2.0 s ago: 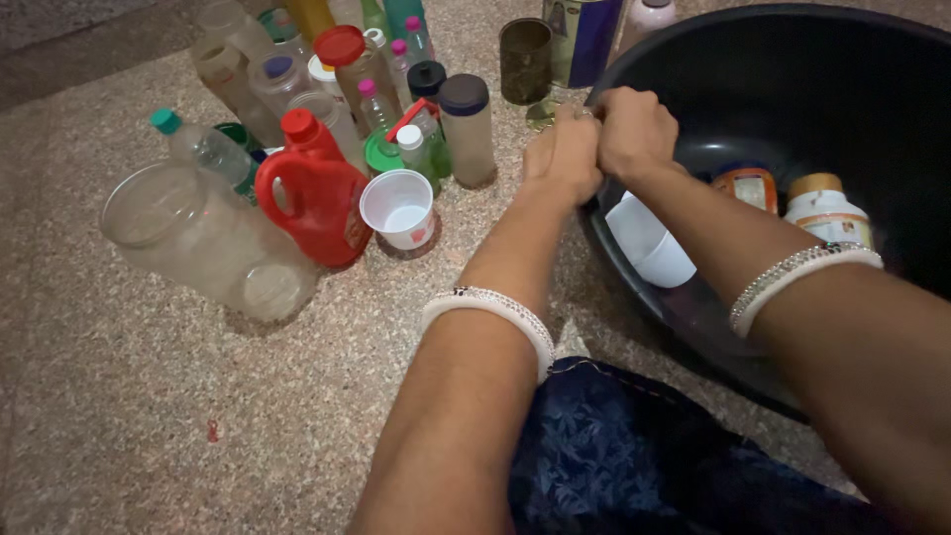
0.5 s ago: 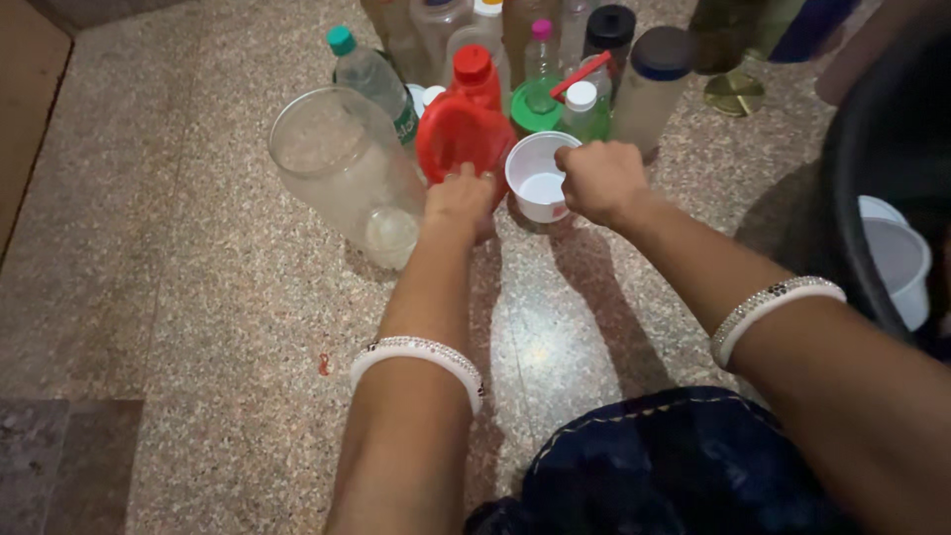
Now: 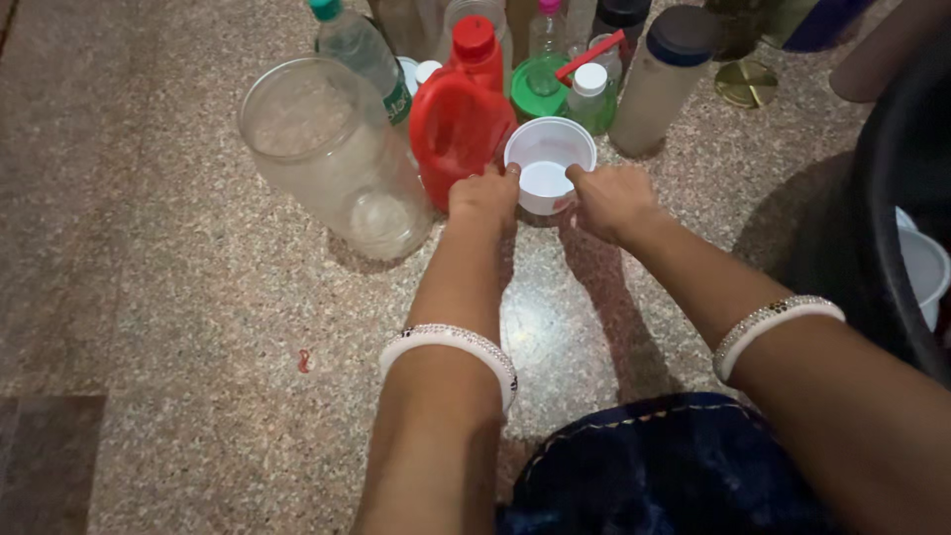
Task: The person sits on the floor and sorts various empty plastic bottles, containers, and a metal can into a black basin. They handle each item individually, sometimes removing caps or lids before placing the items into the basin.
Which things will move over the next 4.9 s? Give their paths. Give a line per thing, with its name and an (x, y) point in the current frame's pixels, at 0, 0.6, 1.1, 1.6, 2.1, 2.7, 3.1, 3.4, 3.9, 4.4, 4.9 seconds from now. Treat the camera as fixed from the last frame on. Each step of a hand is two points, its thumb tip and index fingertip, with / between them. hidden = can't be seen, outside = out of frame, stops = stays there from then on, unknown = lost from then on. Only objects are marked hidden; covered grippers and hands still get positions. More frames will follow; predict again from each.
white plastic tub with red print: (547, 166) (545, 166) (554, 172) (597, 137) (780, 43) outside outside (947, 231) (948, 256) outside outside
left hand: (501, 215)/(510, 163) (516, 222)/(520, 172) (518, 220)/(517, 162) (547, 192)/(545, 127) (660, 126)/(709, 21) outside (928, 222)/outside (894, 248)/(930, 219) (891, 239)/(940, 197) (931, 137)/outside (724, 146)/(746, 110)
right hand: (582, 212)/(577, 179) (576, 206)/(574, 181) (595, 201)/(595, 177) (645, 181)/(655, 149) (857, 112)/(888, 61) outside outside outside outside outside (886, 133)/(886, 125)

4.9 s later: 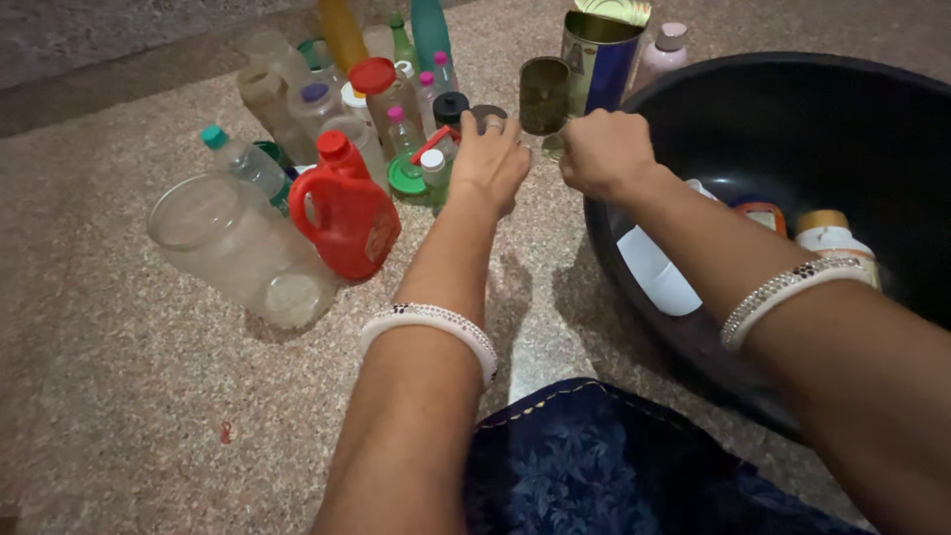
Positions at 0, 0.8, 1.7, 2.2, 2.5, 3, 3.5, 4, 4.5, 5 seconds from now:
small green bottle with white cap: (437, 177) (437, 177) (437, 177) (437, 177) (437, 177) (438, 198) (455, 182) (543, 108) (628, 100) (646, 142)
left hand: (502, 185)/(510, 161) (360, 189)/(359, 166) (365, 159)/(371, 129) (406, 175)/(408, 136) (415, 193)/(411, 146) (418, 201)/(416, 160) (442, 184)/(434, 165) (520, 107)/(511, 87) (611, 106)/(607, 69) (623, 160)/(624, 131)
right hand: (576, 160)/(579, 155) (466, 192)/(449, 131) (429, 180)/(409, 140) (439, 162)/(424, 142) (430, 173)/(421, 150) (424, 188)/(419, 157) (434, 159)/(443, 133) (504, 64)/(521, 27) (613, 66)/(642, 26) (632, 151)/(636, 117)

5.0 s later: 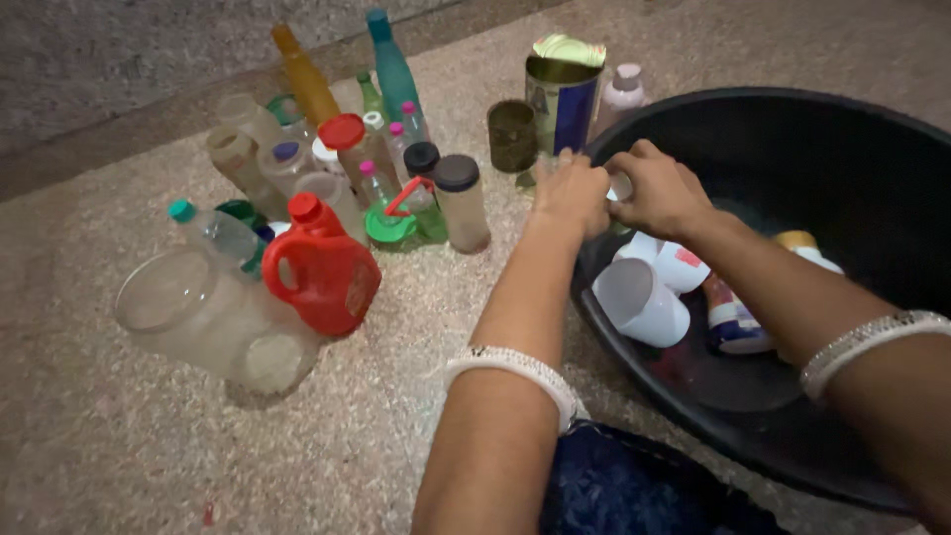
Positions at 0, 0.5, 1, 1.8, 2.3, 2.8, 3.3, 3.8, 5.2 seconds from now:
small green bottle with white cap: (620, 193) (604, 255) (628, 308) stops
frosted tumbler with dark lid: (462, 204) (462, 204) (462, 204) (462, 204) (455, 204) (457, 201) (464, 212) (468, 227) (501, 190)
left hand: (599, 215)/(598, 186) (596, 247)/(596, 218) (545, 221)/(538, 209) (469, 251)/(435, 208) (448, 242)/(431, 183) (456, 239)/(438, 182) (458, 235)/(447, 195) (461, 255)/(450, 205) (509, 162)/(428, 89)
right hand: (607, 207)/(608, 173) (607, 245)/(609, 227) (555, 210)/(548, 189) (490, 238)/(469, 205) (471, 228)/(448, 169) (461, 224)/(451, 175) (466, 221)/(460, 170) (468, 241)/(463, 184) (460, 125)/(499, 68)

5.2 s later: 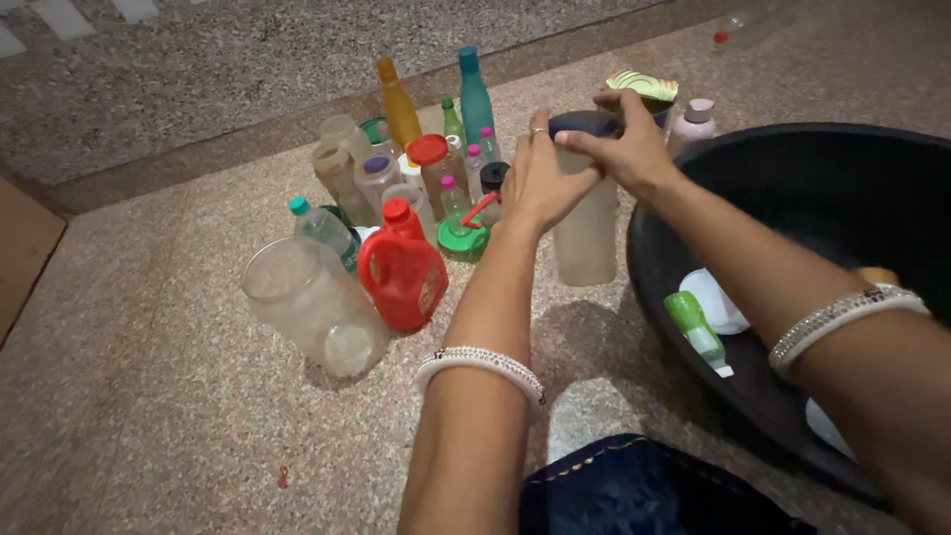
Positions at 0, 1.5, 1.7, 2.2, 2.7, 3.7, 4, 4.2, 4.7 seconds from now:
frosted tumbler with dark lid: (585, 201) (725, 204) (721, 208) (697, 276) (699, 278) (690, 270) stops
left hand: (600, 173)/(532, 106) (654, 221)/(638, 194) (658, 226)/(647, 199) (662, 237)/(654, 215) (657, 240)/(650, 223) (537, 272)/(536, 255) (505, 282)/(503, 261) (482, 286)/(482, 269) (464, 280)/(461, 264)
right hand: (559, 138)/(596, 92) (678, 244)/(645, 183) (688, 247)/(651, 184) (684, 249)/(664, 215) (688, 248)/(658, 228) (561, 254)/(551, 252) (531, 269)/(523, 262) (516, 275)/(509, 267) (520, 266)/(513, 257)

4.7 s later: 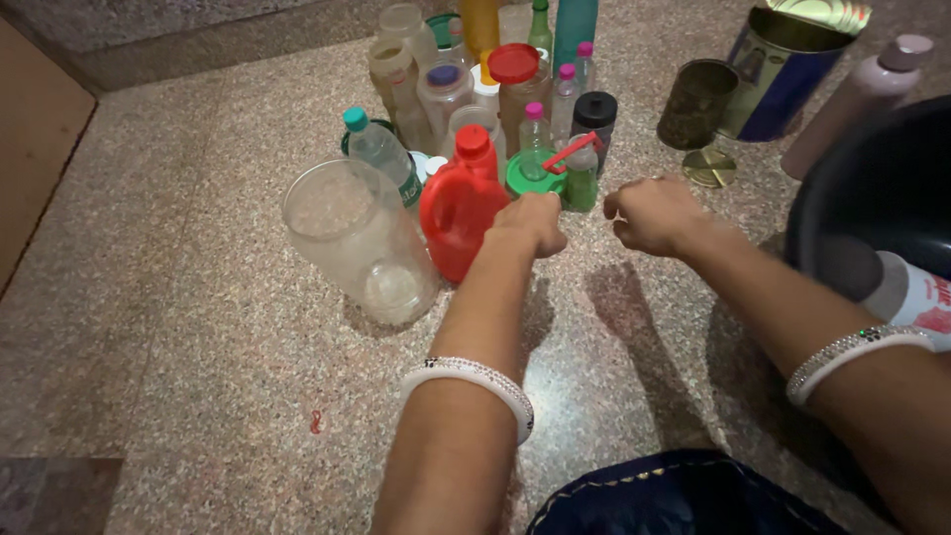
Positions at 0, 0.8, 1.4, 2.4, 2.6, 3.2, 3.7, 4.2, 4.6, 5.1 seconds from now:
red plastic frame handle: (572, 150) (579, 142) (559, 149) (565, 171) (573, 171) (586, 174) (630, 147) (792, 110) outside (890, 388)
small green bottle with open white neck: (581, 180) (581, 180) (580, 182) (581, 209) (586, 211) stops
left hand: (552, 239)/(548, 217) (576, 204)/(552, 157) (577, 207)/(557, 164) (574, 220)/(568, 195) (578, 222)/(567, 187) (586, 228)/(573, 177) (588, 204)/(578, 140) (706, 177)/(708, 87) (853, 220)/(865, 164) (869, 294)/(882, 276)
right hand: (623, 232)/(613, 218) (600, 163)/(594, 113) (584, 176)/(578, 139) (576, 194)/(585, 169) (580, 192)/(589, 162) (596, 173)/(611, 174) (635, 152)/(641, 136) (807, 71)/(827, 74) outside (877, 288)/(882, 300)

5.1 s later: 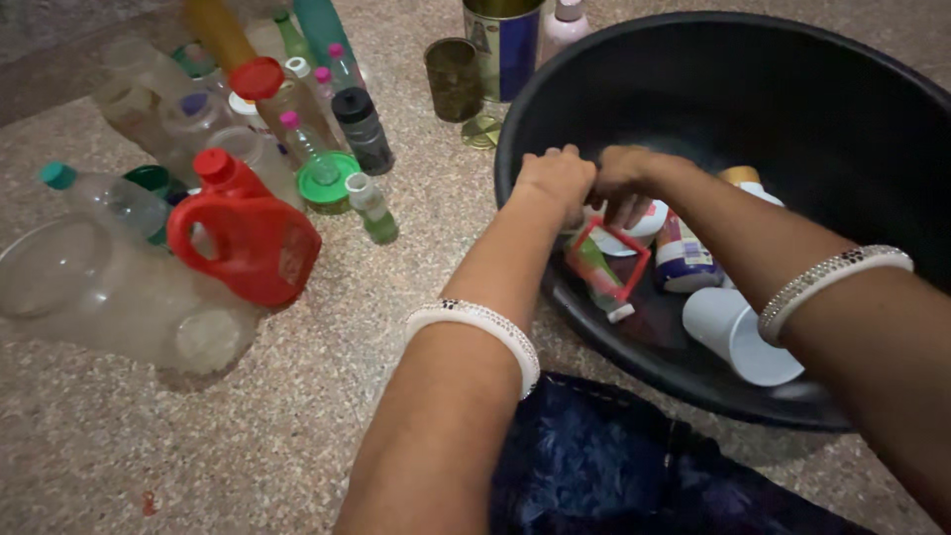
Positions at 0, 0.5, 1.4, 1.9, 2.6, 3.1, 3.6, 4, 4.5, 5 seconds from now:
small green bottle with open white neck: (373, 208) (373, 208) (373, 208) (373, 208) (373, 208) (373, 208) (372, 206) (376, 207) (389, 182) (484, 123)
left hand: (574, 210)/(582, 193) (578, 206)/(575, 172) (522, 147)/(532, 102) (379, 219)/(383, 194) (340, 257)/(342, 231) (350, 221)/(348, 197) (360, 229)/(356, 197) (363, 224)/(363, 202) (365, 233)/(371, 221) (437, 175)/(439, 178)
right hand: (585, 203)/(597, 210) (587, 212)/(582, 192) (537, 112)/(539, 104) (437, 165)/(431, 159) (401, 205)/(394, 200) (393, 219)/(365, 167) (373, 212)/(378, 181) (366, 209)/(374, 186) (370, 162)/(401, 143) (451, 62)/(498, 64)

